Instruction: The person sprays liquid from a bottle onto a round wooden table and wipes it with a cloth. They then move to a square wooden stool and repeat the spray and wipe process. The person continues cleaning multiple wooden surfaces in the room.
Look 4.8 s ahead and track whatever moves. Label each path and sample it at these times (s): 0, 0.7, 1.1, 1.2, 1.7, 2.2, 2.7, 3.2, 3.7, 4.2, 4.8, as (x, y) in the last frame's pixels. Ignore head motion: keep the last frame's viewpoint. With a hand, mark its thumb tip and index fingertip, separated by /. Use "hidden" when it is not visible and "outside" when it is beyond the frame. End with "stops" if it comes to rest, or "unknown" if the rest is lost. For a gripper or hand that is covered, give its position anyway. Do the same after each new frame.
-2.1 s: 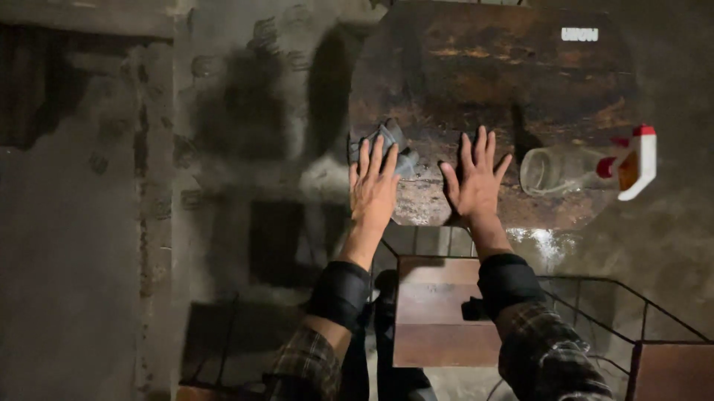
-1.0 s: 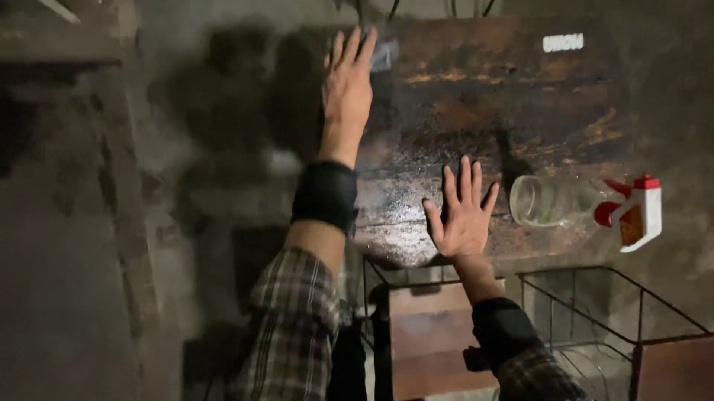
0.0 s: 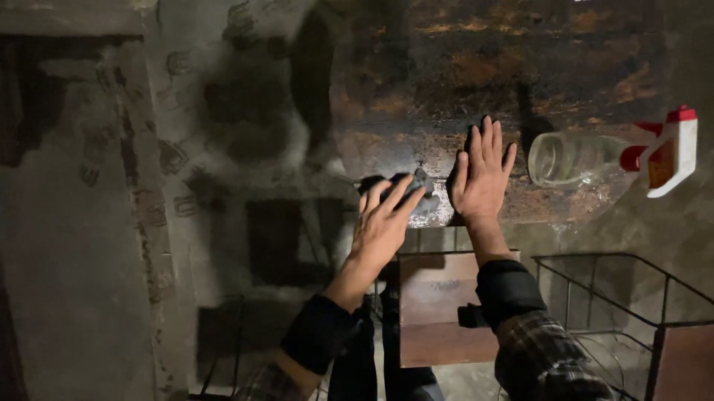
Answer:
gray-blue cleaning cloth: (412, 193) outside outside outside (369, 77) (396, 166) (405, 164) (407, 166) (407, 168) (412, 171) (439, 84)
clear spray bottle with red and white trigger: (607, 157) (607, 157) (607, 157) (607, 157) (607, 157) (607, 157) (607, 157) (612, 140) (647, 112) stops
left hand: (404, 213)/(422, 187) (420, 6)/outside outside outside (371, 100)/(365, 64) (404, 186)/(398, 159) (412, 184)/(402, 160) (412, 187)/(402, 161) (413, 183)/(403, 162) (414, 188)/(407, 165) (434, 108)/(440, 76)
right hand: (464, 152)/(476, 125) (465, 152)/(478, 124) (464, 154)/(477, 127) (464, 154)/(477, 126) (465, 152)/(476, 125) (466, 152)/(476, 127) (526, 189)/(533, 199) (556, 157)/(584, 154) (560, 159)/(586, 164) (476, 189)/(519, 152) (474, 191)/(516, 157)

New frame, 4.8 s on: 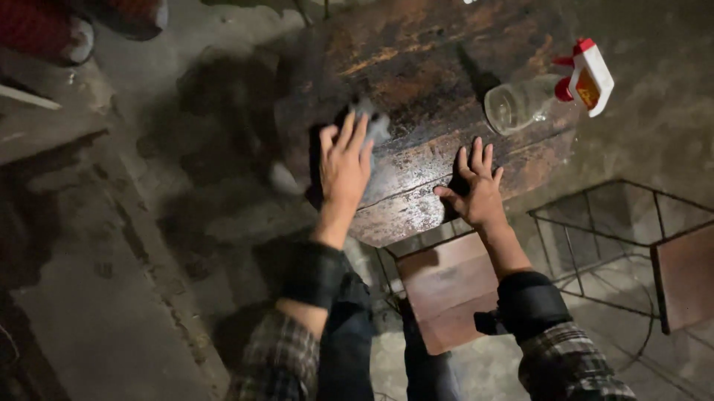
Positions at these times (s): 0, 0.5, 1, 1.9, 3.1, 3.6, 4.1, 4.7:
gray-blue cleaning cloth: (367, 123) (389, 107) (408, 155) (357, 39) (384, 45) (438, 130) (463, 217) (433, 71)
left hand: (371, 143)/(365, 116) (386, 132)/(387, 102) (397, 175)/(414, 153) (361, 55)/(362, 23) (381, 57)/(394, 30) (423, 146)/(448, 128) (436, 222)/(467, 223) (413, 75)/(442, 62)
right hand: (434, 194)/(461, 151) (434, 195)/(461, 152) (442, 183)/(460, 152) (443, 184)/(460, 157) (438, 192)/(481, 198) (411, 231)/(422, 235) (408, 236)/(406, 234) (411, 237)/(409, 237)

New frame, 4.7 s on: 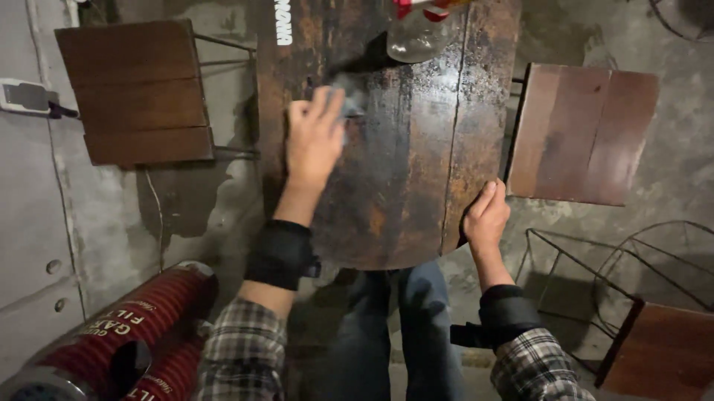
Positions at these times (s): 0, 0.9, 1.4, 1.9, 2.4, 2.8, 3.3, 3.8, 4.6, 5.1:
gray-blue cleaning cloth: (343, 105) (292, 105) (297, 106) (297, 103) (295, 106) (295, 109) (295, 106) (298, 33) (510, 73) (374, 49)
clear spray bottle with red and white trigger: (424, 25) (427, 17) (566, 82) (590, 146) (596, 147) stops
left hand: (338, 125)/(338, 93) (298, 121)/(285, 92) (299, 120)/(286, 90) (298, 122)/(285, 92) (298, 123)/(284, 93) (300, 120)/(285, 90) (298, 120)/(285, 94) (309, 57)/(294, 24) (483, 91)/(521, 72) (364, 75)/(384, 40)
right hand: (490, 184)/(488, 180) (416, 43)/outside (535, 91)/(580, 82) (566, 146)/(605, 142) (559, 169)/(602, 159) (498, 167)/(507, 163) (400, 160)/(427, 122) (398, 161)/(423, 124) (411, 162)/(418, 136) (410, 158)/(423, 126)

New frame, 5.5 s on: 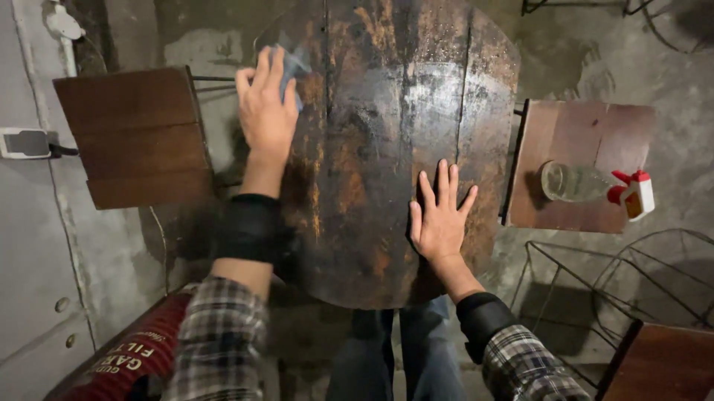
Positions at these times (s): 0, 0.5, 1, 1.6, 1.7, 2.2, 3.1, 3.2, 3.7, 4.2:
gray-blue cleaning cloth: (284, 66) (389, 14) (477, 41) (286, 21) (285, 21) outside (511, 82) (510, 103) (499, 184) (515, 112)
left hand: (295, 87)/(287, 52) (393, 40)/(387, 2) (456, 69)/(482, 32) (294, 38)/outside (284, 34)/(265, 2) (390, 5)/outside (502, 115)/(522, 77) (499, 136)/(522, 102) (483, 209)/(506, 184) (496, 134)/(519, 99)
right hand: (411, 205)/(423, 173) (411, 204)/(421, 173) (413, 204)/(424, 176) (413, 205)/(424, 176) (413, 204)/(424, 175) (414, 203)/(425, 174) (490, 199)/(505, 173) (490, 202)/(502, 177) (516, 207)/(506, 195) (504, 197)/(515, 180)

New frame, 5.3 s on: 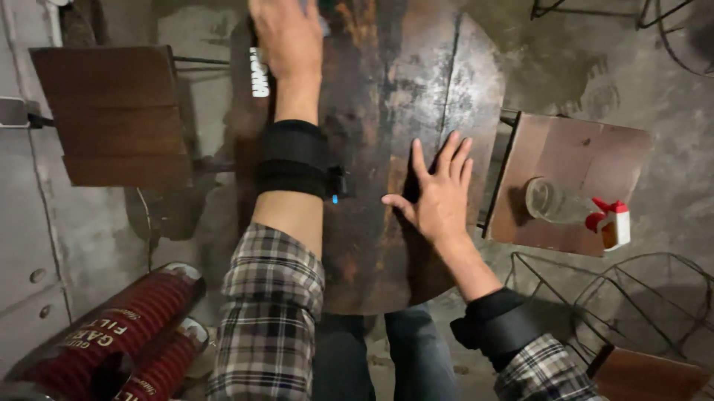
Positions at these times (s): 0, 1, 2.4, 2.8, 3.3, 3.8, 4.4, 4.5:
gray-blue cleaning cloth: hidden (268, 180) (492, 255) (506, 287) (497, 338) (497, 354) (492, 356) (491, 355)
clear spray bottle with red and white trigger: (577, 211) (577, 211) (611, 248) (600, 311) (600, 382) outside outside outside
right hand: (383, 199)/(418, 141) (394, 199)/(413, 170) (599, 244)/(622, 228) (595, 291)/(597, 289) (601, 361)/(602, 355) (603, 379)/(608, 377) (611, 386)/(614, 383) (612, 393)/(618, 385)

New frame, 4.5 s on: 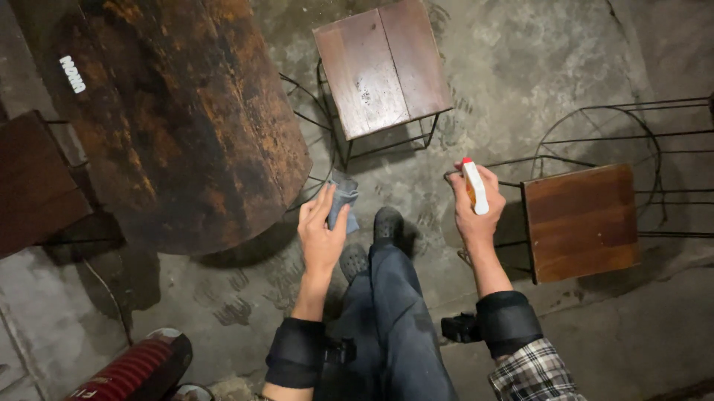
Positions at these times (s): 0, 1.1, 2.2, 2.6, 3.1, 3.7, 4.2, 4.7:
gray-blue cleaning cloth: (344, 200) (343, 196) (344, 195) (340, 194) (332, 200) (334, 198) (335, 196) (322, 197)
clear spray bottle with red and white trigger: (472, 197) (469, 182) (472, 176) (455, 177) (427, 189) (428, 201) (455, 189) (429, 169)
left hand: (345, 209)/(332, 185) (346, 204)/(333, 181) (347, 202)/(335, 179) (343, 202)/(329, 179) (335, 206)/(322, 183) (337, 207)/(324, 184) (338, 206)/(327, 184) (327, 206)/(313, 183)
right hand: (452, 176)/(457, 169) (440, 172)/(460, 158) (455, 160)/(461, 156) (435, 163)/(441, 161) (408, 178)/(414, 170) (410, 188)/(415, 182) (442, 172)/(447, 169) (413, 154)/(419, 155)

